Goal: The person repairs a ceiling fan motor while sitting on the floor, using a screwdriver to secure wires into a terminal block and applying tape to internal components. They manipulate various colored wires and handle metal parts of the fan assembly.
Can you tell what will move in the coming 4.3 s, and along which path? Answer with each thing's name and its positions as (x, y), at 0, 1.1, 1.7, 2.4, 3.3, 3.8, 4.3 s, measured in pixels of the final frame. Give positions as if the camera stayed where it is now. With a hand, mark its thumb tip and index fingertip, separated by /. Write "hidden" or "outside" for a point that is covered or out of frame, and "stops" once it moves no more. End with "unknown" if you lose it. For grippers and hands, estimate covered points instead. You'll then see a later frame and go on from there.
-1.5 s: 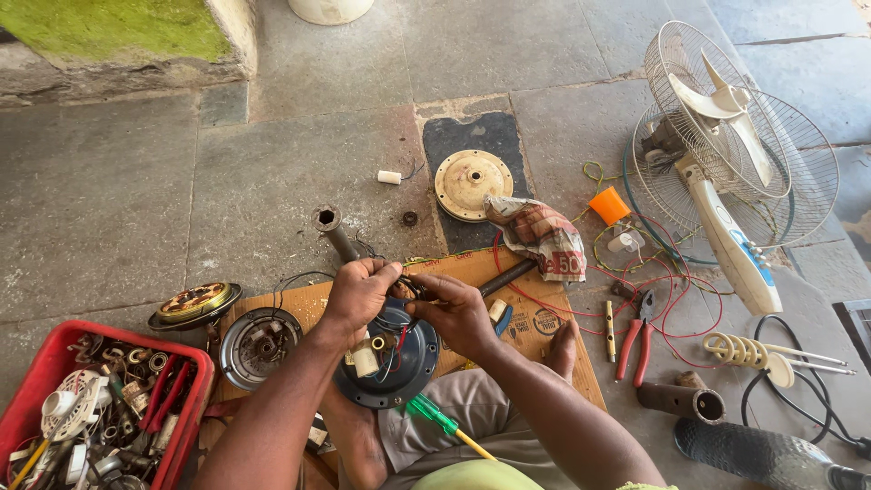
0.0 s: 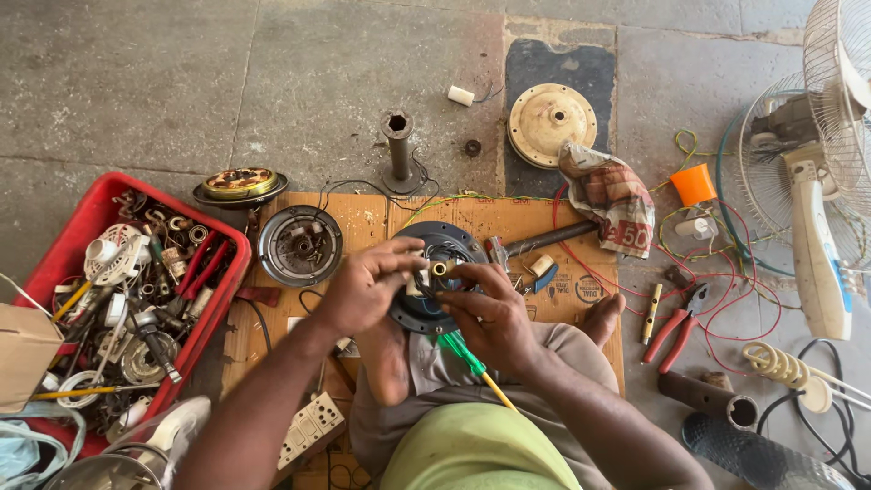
dark blue ceiling fan motor with capacitor: (435, 278) (436, 271) (436, 285) (442, 282) (598, 214) (666, 133) (664, 159)
dark brown round fan motor: hidden hidden hidden hidden (427, 265) (394, 277) (410, 248)
left hand: (406, 278)/(425, 270) (427, 287)/(423, 256) (474, 319)/(479, 275) (463, 320)/(454, 282) (445, 229)/(390, 218) (420, 255)/(366, 251) (439, 233)/(388, 219)
right hand: (449, 309)/(442, 297) (425, 279)/(441, 260) (406, 267)/(443, 299) (426, 260)/(448, 308) (623, 190)/(630, 223) (710, 112)/(705, 150) (713, 130)/(705, 168)

